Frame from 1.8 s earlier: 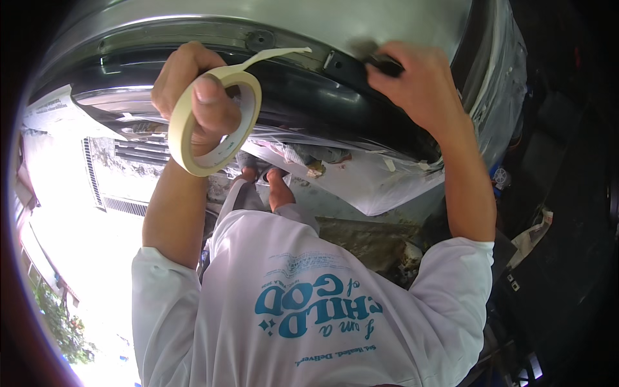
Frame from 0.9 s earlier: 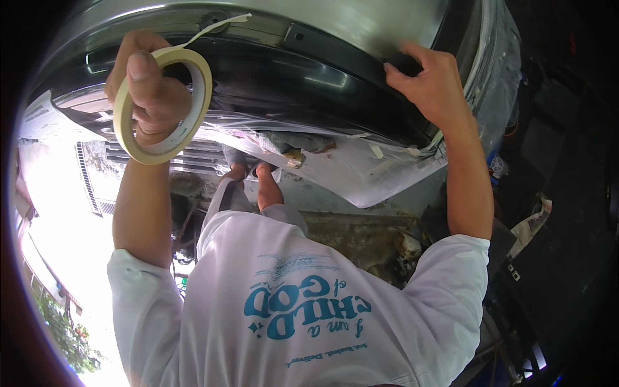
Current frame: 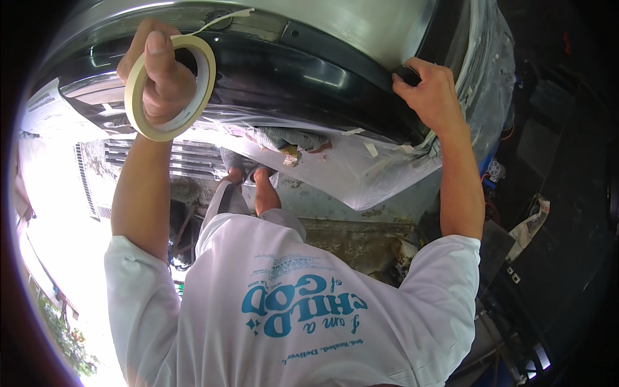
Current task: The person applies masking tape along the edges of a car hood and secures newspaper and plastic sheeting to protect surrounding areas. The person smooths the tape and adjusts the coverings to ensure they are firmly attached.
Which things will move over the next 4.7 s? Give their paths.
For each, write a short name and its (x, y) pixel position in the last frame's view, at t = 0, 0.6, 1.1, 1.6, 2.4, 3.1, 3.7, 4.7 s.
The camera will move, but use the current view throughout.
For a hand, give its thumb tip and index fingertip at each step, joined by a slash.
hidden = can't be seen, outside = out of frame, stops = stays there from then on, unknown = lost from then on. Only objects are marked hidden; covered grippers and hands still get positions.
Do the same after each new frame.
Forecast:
roll of cream masking tape: (170, 88) (170, 86) (171, 89) (169, 89) (345, 221) (361, 227) (356, 225) (335, 239)
black sanding pad: (408, 74) (408, 74) (460, 100) (373, 230) (321, 247) (339, 250) (332, 248) (306, 257)
left hand: (150, 29)/(177, 39) (151, 31)/(178, 36) (151, 37)/(178, 42) (155, 31)/(184, 39) (351, 216)/(373, 193) (397, 163)/(410, 119) (387, 68)/(420, 32) (356, 76)/(418, 34)
right hand: (396, 76)/(403, 71) (396, 74)/(404, 68) (440, 97)/(448, 95) (378, 228)/(399, 196) (353, 230)/(325, 218) (364, 239)/(349, 241) (359, 240)/(344, 229) (334, 253)/(319, 252)

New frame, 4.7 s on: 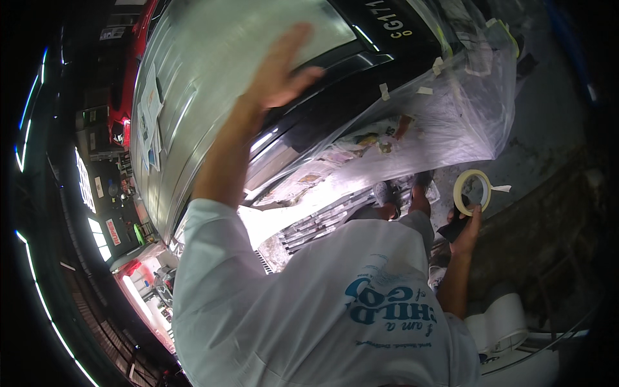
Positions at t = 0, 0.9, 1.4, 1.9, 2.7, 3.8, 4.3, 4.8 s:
roll of cream masking tape: (472, 193) (477, 205) (494, 211) (499, 196) (499, 175) (481, 218) (481, 193) (485, 179)
black sanding pad: (455, 226) (453, 235) (472, 237) (479, 227) (483, 220) (462, 251) (462, 226) (470, 209)
left hand: (320, 71)/(307, 24) (258, 51)/(254, 36) (363, 11)/(367, 19) (305, 44)/(294, 27) (316, 230)/(310, 229) (338, 234)/(338, 231) (340, 82)/(329, 54) (309, 101)/(292, 76)
right hand: (479, 207)/(465, 214) (483, 220)/(468, 221) (498, 225)/(486, 225) (504, 210)/(490, 216) (510, 192)/(495, 201) (489, 234)/(473, 239) (488, 209)/(472, 216) (490, 191)/(477, 198)

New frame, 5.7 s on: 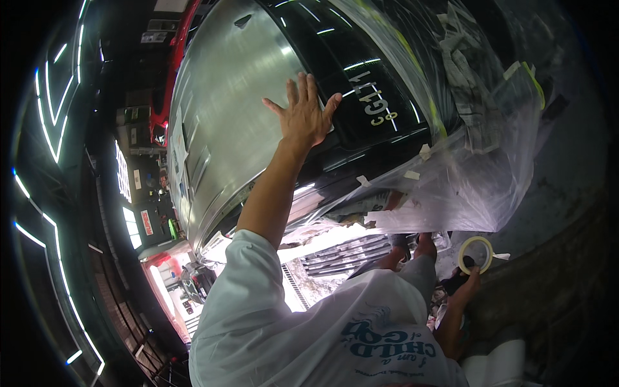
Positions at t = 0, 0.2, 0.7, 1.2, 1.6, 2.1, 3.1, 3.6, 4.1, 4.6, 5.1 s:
roll of cream masking tape: (475, 255) (476, 255) (478, 262) (482, 251) (483, 243) (472, 247) (400, 257) (312, 247) (283, 275) (267, 279) (273, 293)
black sanding pad: (456, 281) (456, 280) (458, 286) (461, 282) (461, 283) (450, 285) (372, 308) (311, 303) (283, 287) (428, 212) (464, 88)
left hand: (338, 97)/(307, 76) (329, 83)/(300, 67) (320, 51)/(291, 43) (369, 246)/(369, 227) (352, 277)/(348, 276) (387, 251)/(385, 247) (388, 266)/(395, 260) (309, 252)/(318, 255) (283, 274)/(285, 277) (270, 277)/(273, 282) (271, 291)/(277, 294)
right hand: (479, 267)/(466, 274) (480, 266)/(467, 271) (481, 273)/(468, 275) (487, 262)/(473, 267) (486, 256)/(474, 265) (479, 259)/(468, 270) (409, 270)/(409, 259) (368, 263)/(362, 230) (319, 246)/(320, 242) (461, 169)/(466, 159) (461, 75)/(489, 64)

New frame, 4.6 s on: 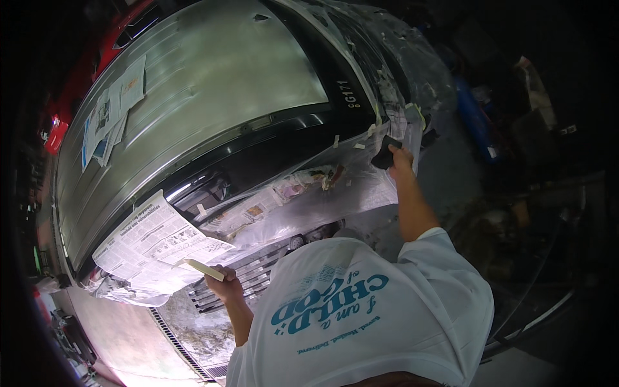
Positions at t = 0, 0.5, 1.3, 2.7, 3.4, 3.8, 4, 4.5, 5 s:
roll of cream masking tape: (205, 270) (230, 273) (283, 193) (353, 199) (371, 222) (359, 232) (358, 236) (339, 252) (341, 245)
black sanding pad: (386, 153) (404, 96) (412, 100) stops
left hand: (208, 267)/(214, 272) (226, 271)/(235, 273) (280, 195)/(288, 200) (335, 196)/(338, 204) (291, 233)/(295, 231) (317, 216)/(330, 201) (315, 219)/(325, 209) (311, 238)/(313, 231) (298, 233)/(292, 232)
right hand: (389, 145)/(390, 141) (391, 98)/(405, 97) (381, 269)/(381, 269) (351, 212)/(378, 182) (391, 241)/(398, 194) (393, 232)/(377, 193) (395, 232)/(378, 196) (349, 252)/(334, 236) (339, 241)/(336, 244)

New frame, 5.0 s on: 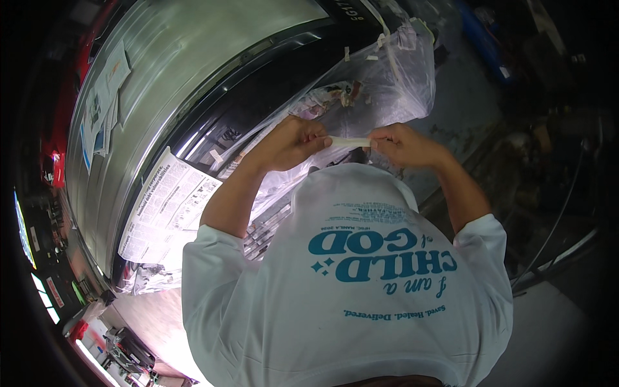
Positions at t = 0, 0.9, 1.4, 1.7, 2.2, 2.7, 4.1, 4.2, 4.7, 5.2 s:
roll of cream masking tape: (377, 150) (373, 143) (387, 148) (403, 152) (407, 178) (409, 178) (397, 199) (398, 202) (398, 202) (393, 200)
black sanding pad: (415, 5) (415, 5) (415, 5) (415, 5) (389, 10) (434, 17) (424, 23) stops
crumpled newspaper: (389, 7) (389, 7) (389, 7) (389, 7) (389, 7) (389, 7) (389, 14) (389, 13) outside (475, 65)
left hand: (327, 144)/(319, 146) (326, 128)/(321, 131) (350, 121)/(344, 123) (372, 83)/(367, 76) (388, 33)/(382, 28) (419, 24)/(416, 21) (381, 14)/(377, 8) (382, 10)/(377, 5) outside (476, 41)/(477, 36)
right hand: (374, 147)/(371, 152) (369, 140)/(365, 144) (384, 144)/(376, 151) (398, 139)/(386, 144) (409, 166)/(400, 167) (413, 166)/(404, 164) (406, 191)/(398, 188) (407, 191)/(399, 188) (408, 191)/(401, 187) (396, 196)/(389, 194)

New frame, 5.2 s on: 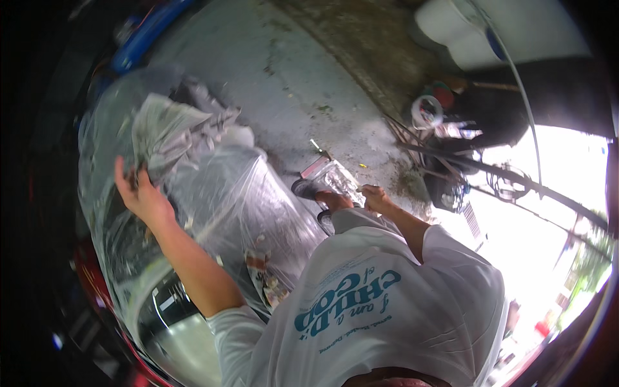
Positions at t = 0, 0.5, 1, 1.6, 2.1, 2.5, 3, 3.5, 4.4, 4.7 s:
roll of cream masking tape: (368, 194) (363, 213) (372, 201) (382, 188) (379, 184) (372, 181) (379, 179) (378, 176) hidden hidden
crumpled newspaper: (177, 134) (295, 124) hidden hidden hidden hidden hidden hidden hidden hidden
left hand: (140, 164)/(132, 157) (285, 134)/(285, 129) (313, 183)/(307, 173) (176, 270)/(171, 257) (177, 275)/(170, 266) (161, 265)/(164, 270) (162, 274)/(166, 277) (158, 280)/(163, 283) (148, 293)/(152, 297) (156, 308)/(157, 308)
right hand: (363, 192)/(360, 197) (363, 210)/(357, 211) (376, 213)/(372, 209) (369, 180)/(366, 182) (366, 175)/(368, 180) (358, 174)/(360, 179) (367, 172)/(370, 175) (363, 167)/(364, 170) (369, 162)/(369, 166) (368, 160)/(369, 164)

